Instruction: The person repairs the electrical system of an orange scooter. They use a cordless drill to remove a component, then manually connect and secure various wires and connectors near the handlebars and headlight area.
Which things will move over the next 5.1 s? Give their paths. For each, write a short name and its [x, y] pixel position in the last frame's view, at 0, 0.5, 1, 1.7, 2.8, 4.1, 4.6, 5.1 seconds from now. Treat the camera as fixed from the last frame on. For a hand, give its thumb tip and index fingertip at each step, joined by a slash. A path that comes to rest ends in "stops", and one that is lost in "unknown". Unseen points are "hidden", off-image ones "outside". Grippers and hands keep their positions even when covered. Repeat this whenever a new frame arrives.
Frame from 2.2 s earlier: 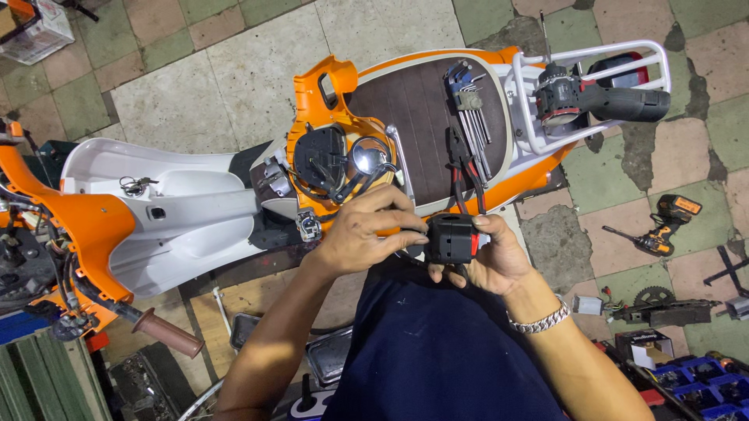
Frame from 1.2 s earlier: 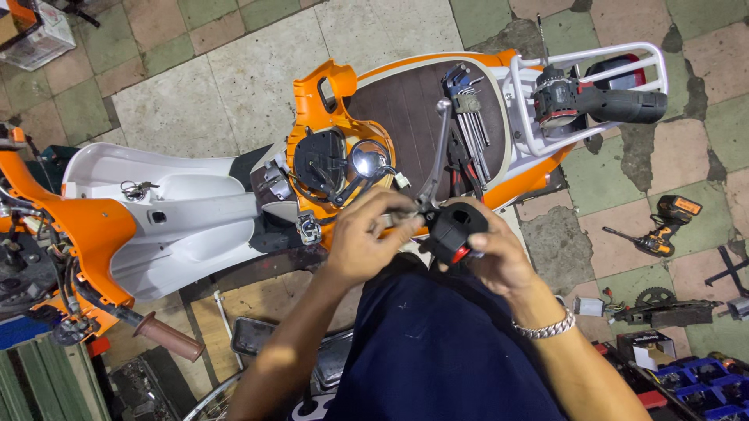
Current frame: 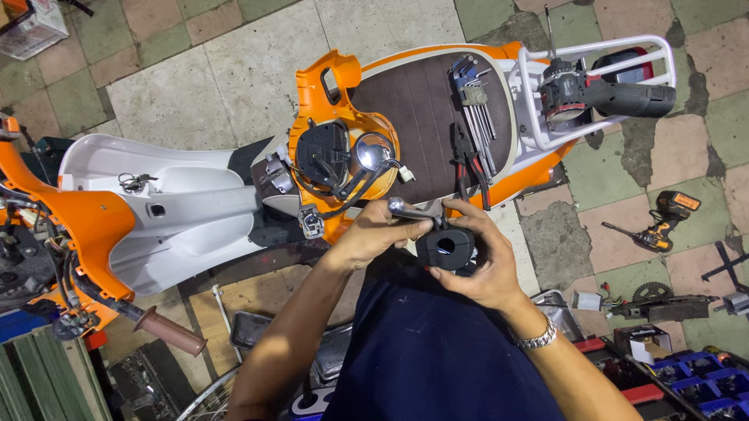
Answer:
black switch housing with silver brake lever: [445, 246] [444, 242] [440, 214] [484, 206] [492, 205] [501, 208] [479, 202] [476, 201]
grey and red cordless drill: [589, 94] [589, 94] [589, 94] [703, 200] [680, 225] [672, 232] [573, 134] [505, 130]
black cable with green wire ends: hidden hidden [498, 237] hidden hidden hidden [541, 199] [540, 197]
left hand: [425, 226]/[427, 224] [428, 222]/[433, 217] [428, 196]/[437, 192] [469, 187]/[474, 184] [479, 182]/[484, 183] [495, 229]/[500, 189] [462, 183]/[473, 179] [457, 182]/[474, 176]
right hand: [435, 272]/[452, 224] [428, 265]/[452, 219] [543, 182]/[566, 142] [662, 222]/[648, 188] [664, 247]/[653, 218] [674, 222]/[650, 192] [593, 145]/[576, 108] [530, 147]/[523, 111]

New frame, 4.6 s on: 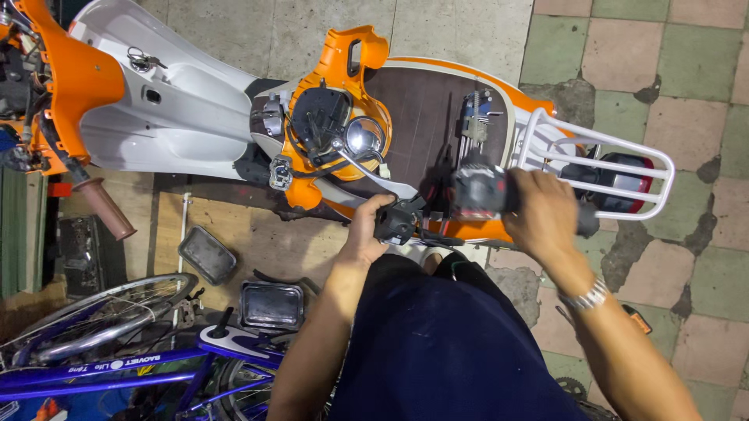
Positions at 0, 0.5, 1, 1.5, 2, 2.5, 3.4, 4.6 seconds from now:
black switch housing with silver brake lever: [397, 220] [393, 216] [332, 223] [198, 295] [136, 315] [109, 287] [88, 272] [65, 260]
grey and red cordless drill: [497, 194] [449, 164] [434, 165] [434, 165] [434, 165] hidden hidden hidden
black cable with green wire ends: [451, 241] [448, 238] [392, 220] [232, 261] [73, 274] [17, 256] outside outside
left hand: [390, 195]/[401, 196] [383, 192]/[400, 193] [299, 206]/[332, 191] [145, 310]/[165, 274] [44, 349]/[56, 324] outside/[4, 268] outside outside/[14, 252]
right hand: [512, 213]/[511, 172] [463, 190]/[472, 154] [373, 280]/[375, 264] [204, 287]/[204, 278] [75, 310]/[97, 308] [52, 272]/[66, 277] [34, 216]/[43, 233] outside

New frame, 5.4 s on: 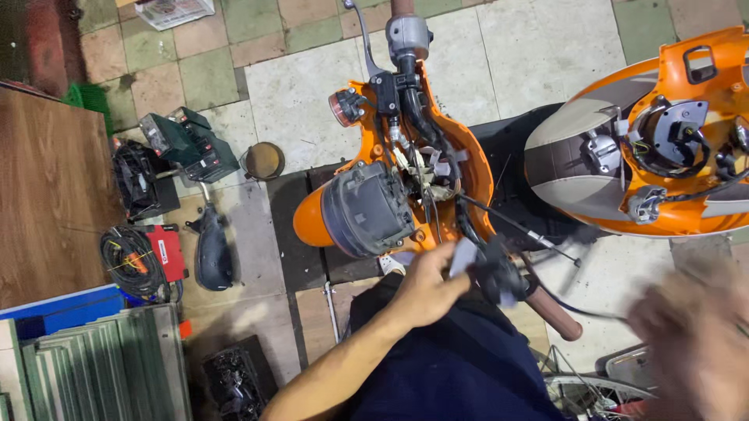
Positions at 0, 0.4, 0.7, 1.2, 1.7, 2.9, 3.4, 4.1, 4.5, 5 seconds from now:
black switch housing with silver brake lever: [495, 272] [453, 255] stops
black cable with green wire ends: [585, 311] [492, 170] [502, 163] [504, 175] [511, 143] [466, 156] [462, 159] [451, 169] stops
left hand: [465, 277]/[469, 256] [428, 259]/[411, 217] [432, 176]/[428, 169] [422, 154]/[423, 148] [419, 159]/[426, 143] [432, 175]/[434, 158] [426, 181]/[431, 164] [426, 175]/[432, 167] stops
right hand: [626, 259]/[628, 241] [512, 162]/[488, 182] [506, 151]/[493, 155] [506, 161]/[492, 150] [519, 140]/[502, 137] [454, 162]/[451, 153] [451, 161]/[455, 155] [453, 175]/[456, 166] [453, 177]/[453, 166] [452, 173]/[449, 162]

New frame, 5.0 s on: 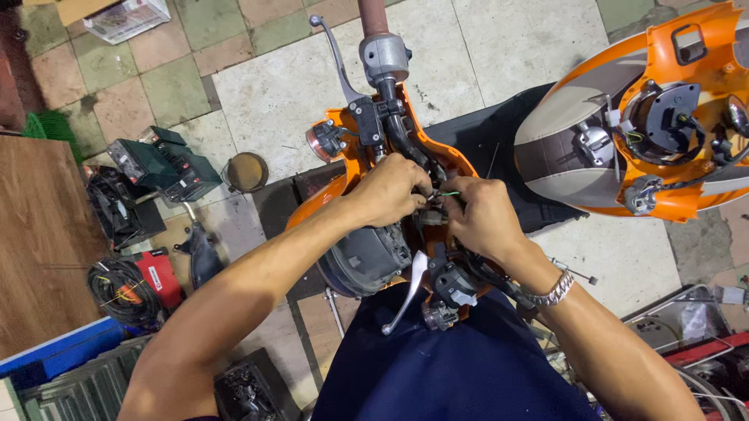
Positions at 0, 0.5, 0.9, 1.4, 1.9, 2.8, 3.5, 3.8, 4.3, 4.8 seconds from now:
black cable with green wire ends: [444, 195] [444, 195] [441, 202] [439, 205] [452, 203] [465, 194] [458, 200] [457, 201] stops

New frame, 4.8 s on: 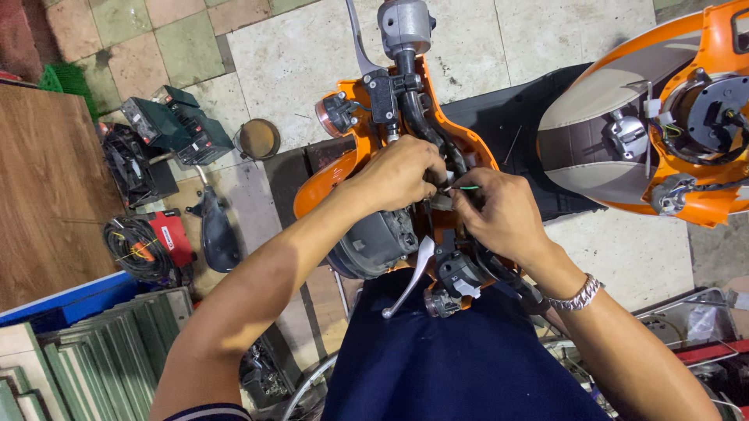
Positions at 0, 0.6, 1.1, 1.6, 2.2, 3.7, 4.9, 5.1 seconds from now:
black cable with green wire ends: [461, 188] [456, 192] [452, 194] [450, 197] [484, 185] [458, 182] [448, 190] [448, 189]
left hand: [431, 194]/[439, 179] [424, 192]/[429, 189] [422, 195]/[419, 191] [421, 192]/[422, 191] [414, 174]/[419, 166] [426, 189]/[439, 176] [422, 181]/[431, 186] [419, 184]/[427, 189]
right hand: [454, 195]/[460, 187] [453, 199]/[453, 187] [462, 208]/[450, 191] [461, 207]/[450, 193] [479, 184]/[473, 164] [456, 193]/[465, 185] [457, 208]/[453, 202] [461, 209]/[449, 201]

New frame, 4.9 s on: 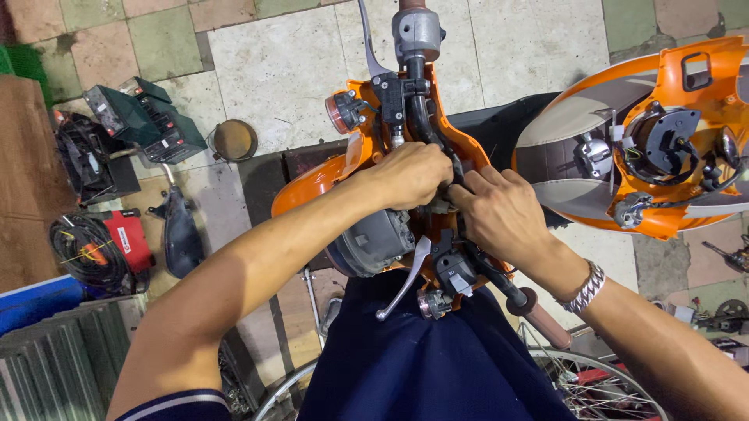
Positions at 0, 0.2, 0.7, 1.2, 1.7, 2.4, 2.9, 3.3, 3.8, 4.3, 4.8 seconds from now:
black switch housing with silver brake lever: [453, 271] [453, 271] [453, 271] [453, 271] [460, 282] [486, 296] [490, 293] [481, 287] [483, 258] [471, 254] [477, 253]
black cable with green wire ends: [452, 189] [451, 189] [453, 188] [490, 174] stops
left hand: [430, 180]/[438, 185] [427, 182]/[434, 188] [428, 189]/[438, 189] [428, 283]/[410, 275] [425, 324]/[418, 307] [425, 340]/[422, 315] [425, 326]/[422, 293] [448, 304]/[441, 300] [458, 252]/[463, 254] [443, 236]/[449, 235] [446, 235]/[456, 239]
right hand: [467, 205]/[463, 199] [470, 206]/[458, 198] [466, 202]/[462, 205] [514, 268]/[520, 248] [463, 305]/[475, 271] [494, 324]/[495, 273] [490, 319]/[495, 273] [482, 314]/[484, 267] [515, 308]/[510, 249] [467, 114]/[461, 99] [416, 123]/[424, 123]

